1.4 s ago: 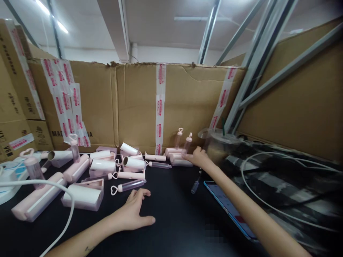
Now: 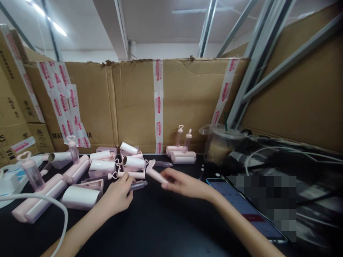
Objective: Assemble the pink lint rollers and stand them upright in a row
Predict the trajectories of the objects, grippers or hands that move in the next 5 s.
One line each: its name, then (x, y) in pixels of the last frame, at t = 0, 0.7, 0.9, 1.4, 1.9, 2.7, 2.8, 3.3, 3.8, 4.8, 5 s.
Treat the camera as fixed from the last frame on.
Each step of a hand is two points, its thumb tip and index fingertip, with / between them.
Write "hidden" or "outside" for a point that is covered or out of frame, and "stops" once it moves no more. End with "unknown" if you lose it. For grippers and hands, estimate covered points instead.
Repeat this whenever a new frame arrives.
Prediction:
pink roller bracket: (157, 176) (158, 176) (157, 177) (157, 181) (156, 199) (154, 202) (153, 202) (150, 204) (154, 203) stops
clear handle with heart loop: (134, 186) (144, 188) (144, 191) (139, 206) (142, 227) (146, 231) (144, 232) (133, 231) (141, 229) stops
white adhesive roll: (133, 163) (133, 163) (133, 163) (133, 163) (133, 163) (133, 163) (131, 162) (172, 175) (165, 168) (147, 188) (147, 190)
translucent roller cover: hidden hidden hidden hidden hidden hidden hidden (172, 183) (169, 184) (166, 185) (166, 187)
left hand: (131, 189)/(136, 183) (146, 191)/(149, 182) (148, 190)/(153, 189) (145, 189)/(158, 202) (151, 205)/(147, 188) (154, 213)/(149, 190) (152, 212)/(148, 189) (143, 216)/(141, 196) (148, 196)/(145, 180) (149, 201)/(144, 184) (150, 203)/(146, 185)
right hand: (163, 186)/(159, 179) (160, 180)/(150, 169) (160, 183)/(150, 169) (160, 187)/(148, 178) (154, 194)/(151, 196) (140, 168)/(140, 160) (141, 166)/(141, 158) (181, 182)/(175, 168) (166, 179)/(161, 164) (166, 185)/(159, 178) (163, 180)/(161, 180)

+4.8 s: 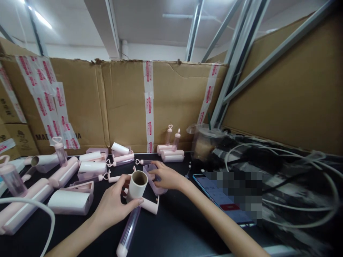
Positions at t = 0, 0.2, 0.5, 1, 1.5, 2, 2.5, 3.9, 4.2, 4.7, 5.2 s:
pink roller bracket: (144, 204) (144, 204) (144, 204) (144, 204) (144, 204) (144, 204) (144, 204) (139, 193) (141, 193) (136, 195) (135, 199)
clear handle with heart loop: (129, 231) (129, 231) (129, 231) (129, 231) (129, 231) (129, 231) (129, 231) (127, 223) (135, 222) (130, 224) (133, 226)
white adhesive roll: (137, 187) (138, 189) (139, 190) (138, 191) (135, 188) (128, 178) (125, 173) (147, 170) (143, 178) (137, 183) (134, 186)
round pink end cap: hidden hidden hidden (141, 179) (135, 175) (112, 173) hidden hidden hidden hidden hidden
left hand: (139, 199)/(134, 183) (140, 201)/(136, 184) (141, 202)/(137, 184) (141, 202)/(137, 184) (138, 197)/(133, 176) (130, 178)/(116, 163) (127, 176)/(116, 167) (128, 179)/(130, 174) (129, 184)/(133, 173) (128, 175)/(130, 173) (128, 176)/(134, 179)
right hand: (156, 183)/(149, 176) (154, 178)/(152, 178) (153, 180)/(151, 177) (146, 187)/(137, 173) (152, 176)/(143, 163) (156, 182)/(156, 179) (146, 175)/(146, 171) (156, 165)/(157, 170) (153, 174)/(154, 174) (146, 189)/(148, 180) unknown

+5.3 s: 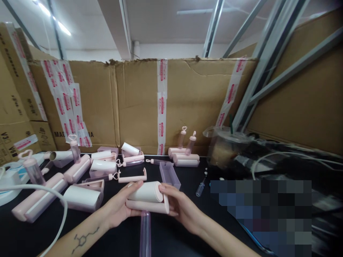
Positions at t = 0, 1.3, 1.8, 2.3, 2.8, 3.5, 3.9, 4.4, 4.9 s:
pink roller bracket: (147, 206) (143, 202) (148, 200) (167, 163) (159, 199) (158, 203) (163, 200) (187, 164) (187, 165)
clear handle with heart loop: (146, 236) (146, 238) (158, 236) (186, 155) (170, 176) (164, 185) (168, 178) (191, 148) (190, 150)
white adhesive roll: (145, 192) (143, 190) (146, 188) (163, 169) (159, 211) (159, 215) (164, 213) (187, 171) (188, 171)
translucent roller cover: (170, 176) (170, 176) (170, 176) (170, 176) (166, 194) (160, 219) (165, 218) (187, 174) (188, 175)
left hand: (140, 181)/(145, 185) (140, 181)/(142, 180) (133, 172)/(149, 180) (144, 189)/(148, 186) unknown
right hand: (159, 187)/(160, 193) (153, 205)/(153, 170) (161, 197)/(147, 188) (167, 166)/(166, 163) (165, 205)/(157, 195) (162, 211)/(158, 204) (166, 195)/(162, 190) (186, 160)/(186, 159) (161, 163)/(156, 154)

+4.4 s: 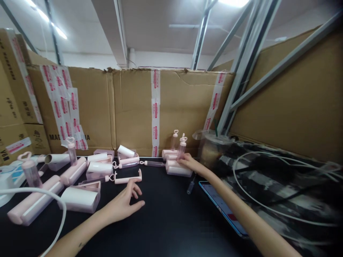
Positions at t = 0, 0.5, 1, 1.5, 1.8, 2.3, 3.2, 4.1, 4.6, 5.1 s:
clear handle with heart loop: (153, 163) (153, 163) (135, 187) (138, 185) (138, 185) (135, 189) (131, 204) (126, 219) (128, 234) (126, 232)
pink roller bracket: (128, 180) (128, 180) (134, 179) (141, 178) (149, 173) (149, 178) (147, 181) (147, 196) (147, 201) (147, 206)
white adhesive roll: (79, 198) (79, 198) (79, 198) (79, 198) (79, 198) (79, 198) (79, 198) (79, 198) (79, 198) (142, 172)
translucent roller cover: (79, 207) (79, 207) (79, 207) (79, 207) (79, 207) (79, 207) (79, 207) (79, 207) (78, 205) (141, 178)
left hand: (142, 202)/(142, 184) (143, 211)/(148, 200) (129, 170)/(142, 181) (141, 185)/(140, 188) (139, 189)/(140, 187) (140, 188)/(140, 190) (140, 187)/(142, 199) (141, 197)/(135, 206) (139, 208)/(139, 197) (142, 215)/(132, 218)
right hand: (178, 160)/(178, 159) (155, 163)/(151, 155) (143, 175)/(134, 169) (146, 184)/(144, 178) (154, 176)/(145, 171) (154, 183)/(146, 174) (152, 189)/(142, 179) (136, 162)/(133, 162) (87, 212)/(94, 194) (152, 179)/(151, 170)

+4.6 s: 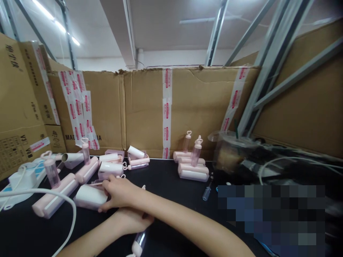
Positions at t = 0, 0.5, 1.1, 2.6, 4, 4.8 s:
pink roller bracket: (159, 206) (159, 211) (162, 215) (157, 212) stops
white adhesive roll: (92, 197) (153, 175) (168, 189) (170, 174) (150, 185) (141, 178)
translucent roller cover: (91, 205) (152, 182) (167, 195) (171, 191) stops
round pink end cap: hidden hidden hidden (163, 192) (159, 185) (141, 168)
left hand: (151, 213)/(150, 201) (155, 221)/(144, 223) (156, 202)/(145, 208) (145, 182)/(143, 179) (148, 190)/(148, 179) (143, 182)/(135, 162)
right hand: (100, 212)/(106, 194) (165, 183)/(163, 174) (163, 191)/(159, 179) (168, 166)/(162, 165) (160, 181)/(154, 175) (172, 186)/(168, 185)

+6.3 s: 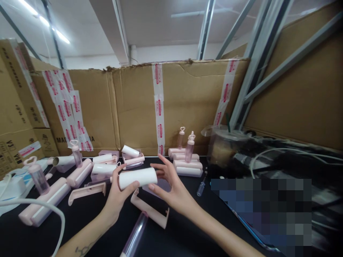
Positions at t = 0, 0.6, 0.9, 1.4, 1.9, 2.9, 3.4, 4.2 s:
clear handle with heart loop: (135, 235) (137, 230) (143, 229) (142, 229) (144, 232) (149, 239) (148, 228) (163, 162)
pink roller bracket: (150, 210) (148, 202) (150, 198) (148, 195) (143, 201) (148, 209) (141, 194) (150, 180)
white adhesive roll: (138, 178) (159, 174) (151, 180) (147, 180) (142, 189) (144, 196) (139, 183) (148, 189)
translucent roller cover: (160, 188) (160, 188) (160, 188) (160, 188) (160, 188) (160, 188) (157, 193) (153, 199)
left hand: (135, 180)/(124, 165) (144, 196)/(137, 181) (145, 195)/(136, 173) (141, 187)/(138, 172) (136, 180)/(139, 183) (141, 185)/(138, 190) (135, 178)/(139, 177) (142, 202)/(139, 179)
right hand: (151, 184)/(153, 161) (169, 170)/(164, 164) (160, 178)/(157, 170) (156, 183)/(153, 172) (154, 180)/(158, 194) (155, 186)/(165, 198) (161, 194)/(146, 180) (156, 183)/(151, 181)

